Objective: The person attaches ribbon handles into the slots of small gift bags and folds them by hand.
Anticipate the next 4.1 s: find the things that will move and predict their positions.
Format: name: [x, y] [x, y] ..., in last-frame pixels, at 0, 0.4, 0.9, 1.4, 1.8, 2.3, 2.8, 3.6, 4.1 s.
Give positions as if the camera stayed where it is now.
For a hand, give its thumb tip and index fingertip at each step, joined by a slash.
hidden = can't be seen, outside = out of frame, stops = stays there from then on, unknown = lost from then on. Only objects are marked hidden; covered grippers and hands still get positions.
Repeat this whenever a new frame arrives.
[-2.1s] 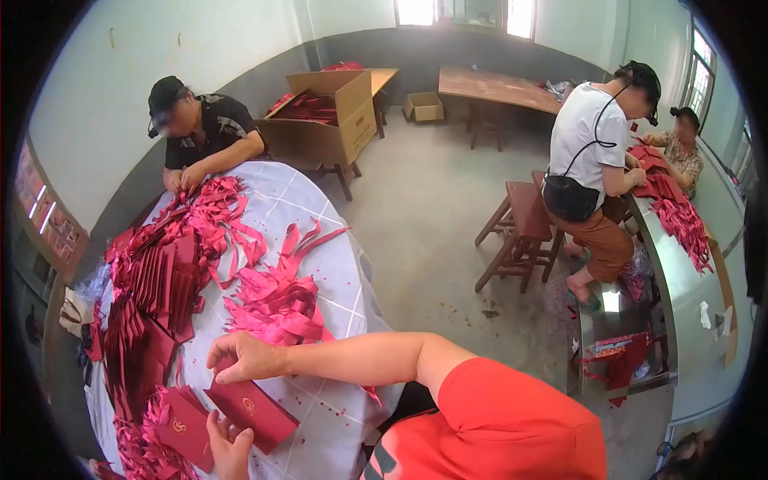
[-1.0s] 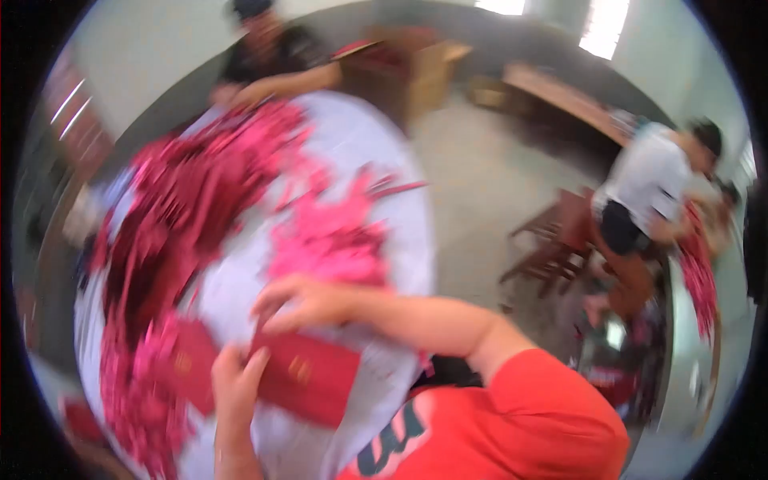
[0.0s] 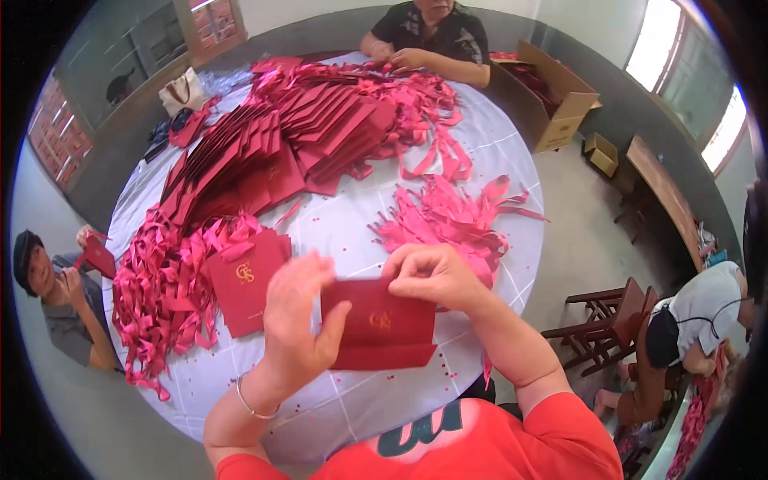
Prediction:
red gift bag with gold logo: [379, 324] [380, 371] [387, 386] stops
pink satin ribbon handle: hidden hidden hidden hidden hidden [423, 254] [503, 155] [494, 303] [473, 347]
left hand: [340, 306]/[330, 273] [370, 335]/[367, 319] [385, 356]/[367, 345] [386, 350]/[377, 342] [389, 348]/[380, 341] [391, 348]/[385, 342] [394, 346]/[387, 335] [387, 351]/[376, 342] [385, 344]/[373, 338]
right hand: [394, 291]/[403, 292] [369, 329]/[380, 322] [491, 202]/[488, 200] [415, 272]/[426, 260] [399, 256]/[410, 246] [403, 234]/[406, 232] [513, 58]/[498, 56] [501, 256]/[488, 263] [419, 281]/[412, 270]

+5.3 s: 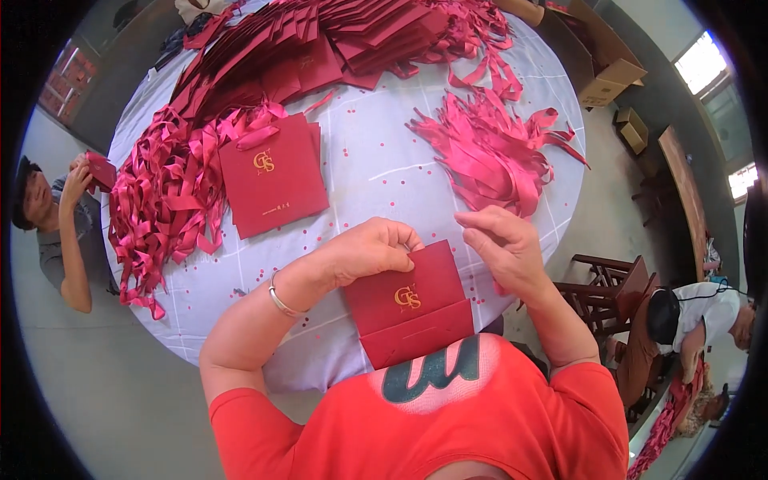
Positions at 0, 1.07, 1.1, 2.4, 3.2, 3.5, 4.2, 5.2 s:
red gift bag with gold logo: [409, 305] [410, 307] [411, 307] [411, 305] [415, 311] [417, 320] [420, 314] [413, 307]
pink satin ribbon handle: [498, 283] [437, 244] [438, 245] [502, 237] [485, 288] [471, 297] [478, 269] [516, 273]
left hand: [412, 268]/[424, 261] [416, 271]/[428, 263] [416, 272]/[428, 264] [411, 262]/[421, 263] [420, 270]/[414, 255] [427, 279]/[416, 259] [425, 277]/[415, 258] [414, 259]/[413, 252]
right hand: [465, 236]/[458, 224] [439, 252]/[436, 242] [439, 251]/[436, 242] [438, 271]/[437, 262] [433, 248]/[427, 237] [422, 266]/[408, 264] [409, 189]/[407, 175] [588, 302]/[568, 268]

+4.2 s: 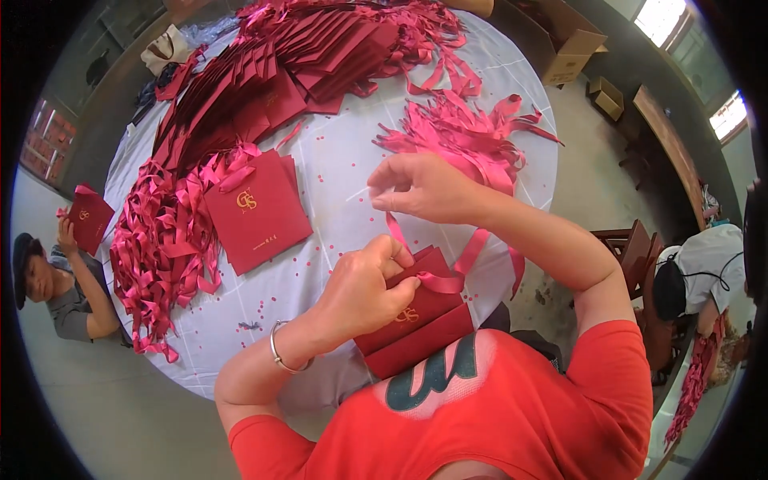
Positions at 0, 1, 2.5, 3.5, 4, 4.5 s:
red gift bag with gold logo: [413, 317] [407, 312] [426, 303] stops
pink satin ribbon handle: [462, 264] [490, 259] [450, 251] [403, 236] [408, 234] [415, 239]
left hand: [411, 281]/[398, 265] [399, 266]/[397, 260] [380, 278]/[387, 274] [376, 282]/[390, 285] [386, 275]/[394, 277] [383, 275]/[390, 274]
right hand: [381, 201]/[377, 188] [568, 273]/[540, 245] [440, 236]/[442, 231] [408, 261]/[410, 250] [417, 247]/[417, 239] [410, 282]/[410, 275]

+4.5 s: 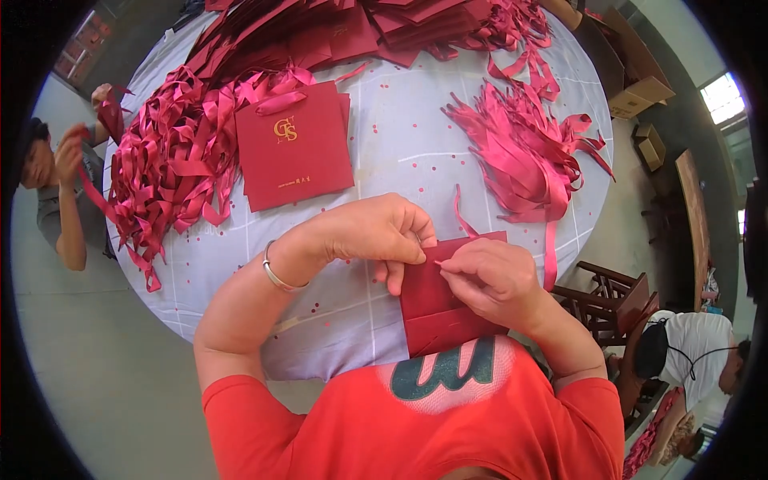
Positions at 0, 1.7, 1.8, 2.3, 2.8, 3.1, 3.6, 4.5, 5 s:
pink satin ribbon handle: [468, 229] [505, 295] [500, 288] [464, 280] [461, 273] [459, 271] [455, 268] [448, 249] [449, 245]
left hand: [419, 255]/[425, 255] [422, 270]/[422, 254] [422, 271]/[423, 254] [416, 269]/[417, 253] [416, 265]/[417, 247] [416, 265]/[418, 248] [417, 262]/[426, 245] [419, 264]/[425, 252] [412, 252]/[420, 232]
right hand: [448, 273]/[453, 266] [431, 253]/[417, 237] [430, 238]/[423, 219] [444, 200]/[451, 190] [444, 206]/[438, 193] [429, 202]/[431, 192] [438, 203]/[429, 191] [437, 160]/[441, 158] [516, 265]/[522, 254]

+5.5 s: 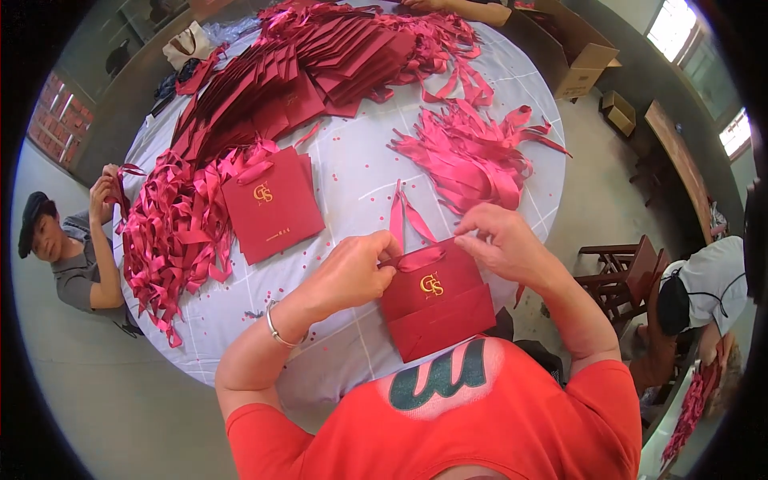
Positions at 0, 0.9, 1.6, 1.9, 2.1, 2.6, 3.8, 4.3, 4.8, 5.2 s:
red gift bag with gold logo: [434, 298] [435, 303] [434, 304] [432, 303] [433, 303] [433, 252] [396, 291] [407, 292] stops
pink satin ribbon handle: [420, 257] [412, 229] [425, 261] [424, 260] [425, 259] [397, 216] [388, 209] [391, 206] [390, 206] [372, 195]
pink satin ribbon handle: [520, 290] [520, 290] [520, 290] [520, 290] [520, 290] [520, 290] [520, 290] [514, 246] [483, 232] [427, 216]
left hand: [389, 271]/[394, 258] [398, 253]/[409, 242] [411, 261]/[415, 257] [411, 261]/[416, 256] [414, 265]/[416, 258] [389, 229]/[388, 228] [389, 253]/[389, 235] [390, 256]/[390, 240] [409, 266]/[407, 245] [390, 221]/[406, 222]
right hand: [460, 243]/[462, 233] [422, 271]/[423, 263] [426, 242]/[447, 239] [425, 235]/[439, 240] [427, 231]/[440, 238] [480, 265]/[478, 246] [427, 320]/[426, 298] [513, 248]/[528, 238] [508, 199]/[503, 204] [458, 193]/[457, 201]

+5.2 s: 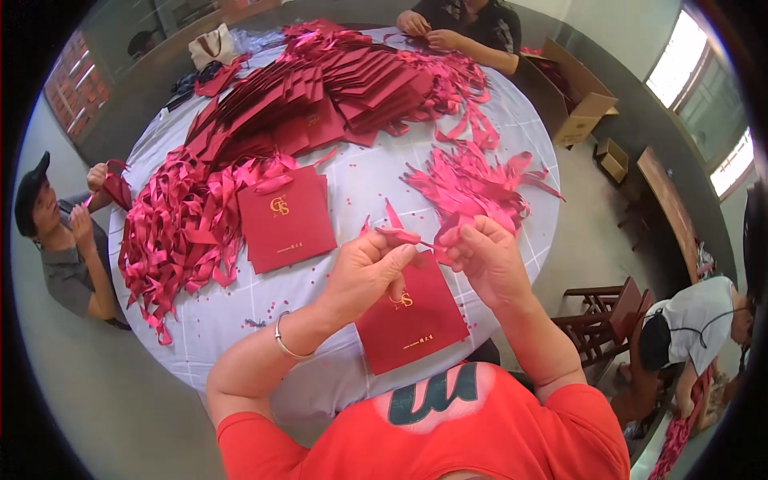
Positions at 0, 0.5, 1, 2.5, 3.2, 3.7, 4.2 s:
red gift bag with gold logo: [408, 312] [408, 312] [408, 312] [404, 324] [406, 327] stops
pink satin ribbon handle: [392, 215] [392, 215] [392, 215] [402, 242] [400, 244] [401, 243] [395, 240]
pink satin ribbon handle: [439, 242] [422, 212] [400, 206] [439, 230] [432, 227] [431, 233] [417, 235]
left hand: [405, 244]/[418, 247] [408, 249]/[417, 251] [378, 243]/[381, 237] [401, 290]/[405, 291] [400, 289]/[406, 289] [401, 289]/[409, 292] [409, 293]/[410, 291]
right hand: [467, 225]/[466, 232] [443, 242]/[453, 225] [429, 233]/[421, 233] [423, 323]/[422, 311] [427, 297]/[428, 289] [424, 298]/[424, 294] [423, 289]/[428, 277]

